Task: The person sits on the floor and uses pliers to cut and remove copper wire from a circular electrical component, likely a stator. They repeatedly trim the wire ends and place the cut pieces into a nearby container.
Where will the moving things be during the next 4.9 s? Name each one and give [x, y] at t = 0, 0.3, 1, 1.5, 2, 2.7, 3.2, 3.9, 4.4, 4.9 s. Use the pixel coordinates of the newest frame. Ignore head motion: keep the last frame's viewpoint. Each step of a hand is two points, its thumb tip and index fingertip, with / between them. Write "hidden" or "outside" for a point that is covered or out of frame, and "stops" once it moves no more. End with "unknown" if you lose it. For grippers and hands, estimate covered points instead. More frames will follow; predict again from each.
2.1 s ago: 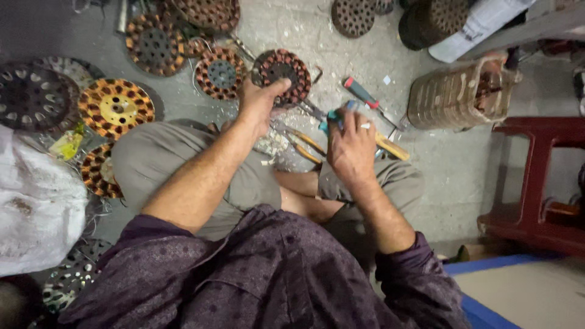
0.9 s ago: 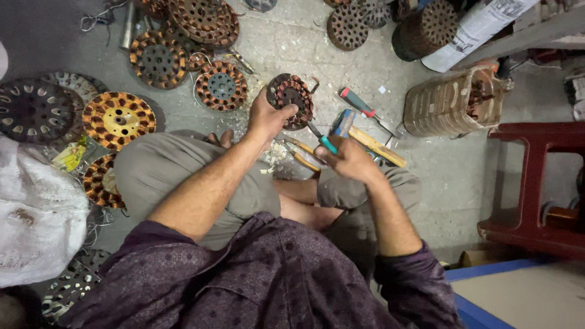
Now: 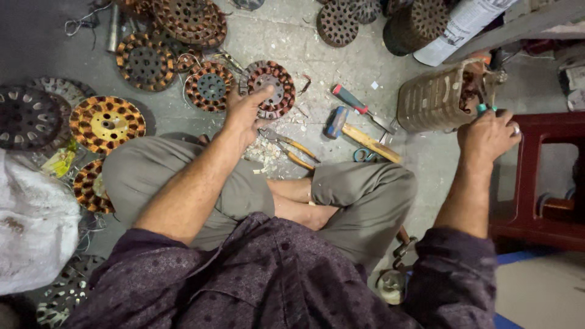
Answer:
dark round stator with copper windings: [268, 90] [270, 89] [273, 89] [272, 89] [273, 91] [277, 92] [286, 99] [285, 96] [272, 90] [275, 91]
teal-handled long-nose pliers: [484, 104] [356, 122] [326, 123] [325, 123] [323, 125] [313, 126] [327, 142] [357, 139] [485, 123] [328, 129]
left hand: [272, 91]/[255, 76] [278, 92]/[264, 76] [278, 93]/[272, 79] [278, 92]/[268, 79] [278, 94]/[271, 81] [281, 96]/[272, 81] [290, 106]/[268, 80] [287, 104]/[274, 78] [278, 100]/[263, 77] [280, 97]/[256, 76]
right hand: [482, 120]/[489, 118] [369, 142]/[367, 126] [335, 140]/[333, 124] [335, 140]/[332, 125] [335, 141]/[332, 125] [310, 142]/[322, 133] [327, 145]/[325, 156] [357, 154]/[344, 153] [485, 136]/[489, 134] [339, 146]/[338, 130]

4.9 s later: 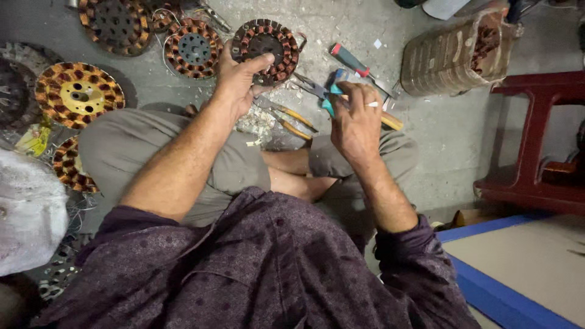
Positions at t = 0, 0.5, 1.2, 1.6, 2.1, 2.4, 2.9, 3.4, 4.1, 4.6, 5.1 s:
dark round stator with copper windings: [265, 52] [268, 52] [274, 53] [295, 72] [267, 58] [264, 56] [269, 55] [270, 52] [288, 67] [295, 78] [269, 59]
teal-handled long-nose pliers: [324, 95] [312, 100] [312, 103] [327, 134] [511, 78] [424, 91] [318, 97] [307, 107] [320, 115] [328, 142] [508, 79]
left hand: [271, 59]/[243, 35] [273, 61]/[239, 33] [278, 63]/[265, 38] [292, 85]/[288, 54] [270, 64]/[255, 42] [273, 64]/[254, 41] [275, 61]/[263, 42] [275, 65]/[249, 40] [290, 81]/[284, 56] [292, 88]/[294, 59] [275, 61]/[268, 47]
right hand: [336, 113]/[336, 96] [313, 117]/[322, 108] [307, 111]/[308, 123] [342, 137]/[342, 150] [508, 94]/[511, 88] [417, 98]/[432, 88] [327, 113]/[324, 96] [302, 119]/[311, 109] [329, 117]/[324, 133] [340, 141]/[326, 148] [508, 92]/[513, 80]

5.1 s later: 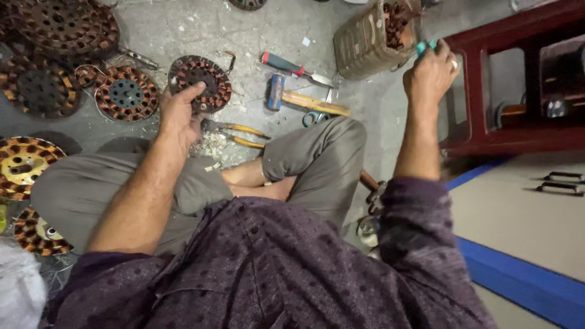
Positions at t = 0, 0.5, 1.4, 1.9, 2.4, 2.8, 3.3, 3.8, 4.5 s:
dark round stator with copper windings: [199, 84] [206, 85] [207, 87] [204, 83] [206, 72] [197, 77] [194, 76] [215, 81] [225, 90]
teal-handled long-nose pliers: [424, 46] [280, 106] [255, 125] [249, 120] [258, 122] [252, 116] [244, 107] [267, 115] [288, 135]
left hand: [204, 84]/[195, 73] [213, 87]/[203, 76] [213, 89]/[203, 78] [211, 85]/[201, 74] [211, 79]/[205, 65] [201, 79]/[190, 69] [202, 79]/[191, 70] [224, 92]/[209, 69] [227, 102]/[215, 79]
right hand: [427, 58]/[429, 46] [288, 120]/[289, 109] [253, 138]/[262, 132] [249, 133]/[257, 124] [253, 139]/[253, 128] [251, 131]/[253, 117] [247, 120]/[248, 103] [264, 123]/[268, 134] [287, 138]/[286, 144]

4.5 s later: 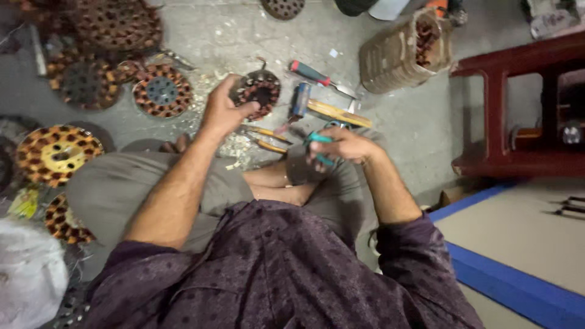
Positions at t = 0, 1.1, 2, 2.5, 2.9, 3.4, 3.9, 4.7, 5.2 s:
dark round stator with copper windings: [256, 94] [231, 83] [228, 85] [227, 77] [232, 79] [252, 85] [235, 88] [232, 86] [233, 84]
teal-handled long-nose pliers: [314, 142] [285, 113] [272, 124] [273, 120] [273, 114] [294, 121] [386, 101] [289, 115] [279, 127]
left hand: [257, 105]/[247, 82] [237, 87]/[219, 76] [235, 87]/[225, 74] [234, 83]/[225, 73] [240, 86]/[229, 79] [257, 94]/[247, 75] [241, 91]/[224, 71] [238, 87]/[219, 79] [238, 86]/[226, 74]
right hand: [314, 145]/[312, 151] [294, 124]/[290, 111] [269, 137]/[278, 132] [270, 132]/[276, 121] [272, 129]/[280, 118] [299, 126]/[300, 139] [378, 112]/[375, 104] [301, 130]/[294, 113] [272, 137]/[281, 135]

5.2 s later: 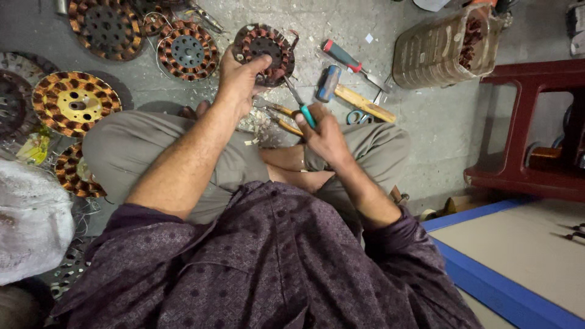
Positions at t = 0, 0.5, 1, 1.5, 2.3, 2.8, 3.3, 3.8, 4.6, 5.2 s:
dark round stator with copper windings: [263, 55] [271, 61] [284, 70] [255, 67] [254, 45] [253, 52] [254, 52] [258, 45] [257, 45] [265, 45]
teal-handled long-nose pliers: [303, 109] [309, 104] [345, 114] [491, 75] [380, 89] stops
yellow-handled pliers: [282, 117] [282, 117] [282, 117] [282, 117] [282, 117] [282, 117] [282, 117] [282, 117] [279, 115] [286, 89]
left hand: [269, 58]/[257, 44] [276, 69]/[257, 46] [287, 79]/[278, 50] [256, 62]/[240, 29] [255, 56]/[244, 40] [250, 58]/[240, 45] [251, 58]/[241, 44] [254, 60]/[246, 36] [251, 52]/[246, 35] [259, 55]/[257, 32]
right hand: [295, 118]/[304, 117] [303, 117]/[305, 120] [344, 120]/[338, 130] [492, 89]/[497, 78] [404, 73]/[416, 61] [436, 58]/[439, 35] unknown

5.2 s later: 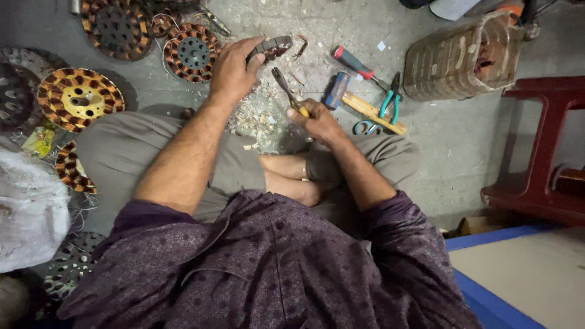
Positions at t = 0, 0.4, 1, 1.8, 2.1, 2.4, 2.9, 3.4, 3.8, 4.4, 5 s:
yellow-handled pliers: [291, 95] [289, 88] [286, 89] [289, 82] [289, 82] [286, 88] [289, 90] stops
left hand: [264, 59]/[263, 36] [267, 63]/[267, 42] [266, 64]/[266, 42] [263, 63]/[261, 37] [263, 65]/[261, 40] [266, 67]/[263, 41] [266, 71]/[268, 46] [270, 74]/[268, 49] [268, 73]/[265, 47] [262, 69]/[265, 43] [262, 72]/[269, 47]
right hand: [288, 112]/[292, 114] [287, 106]/[286, 95] [281, 98]/[291, 92] [284, 90]/[303, 93] [286, 98]/[290, 103] [285, 108]/[283, 98] [289, 106]/[288, 100] [280, 103]/[292, 100] [278, 97]/[292, 99] [288, 104]/[289, 105] [287, 100]/[295, 93]

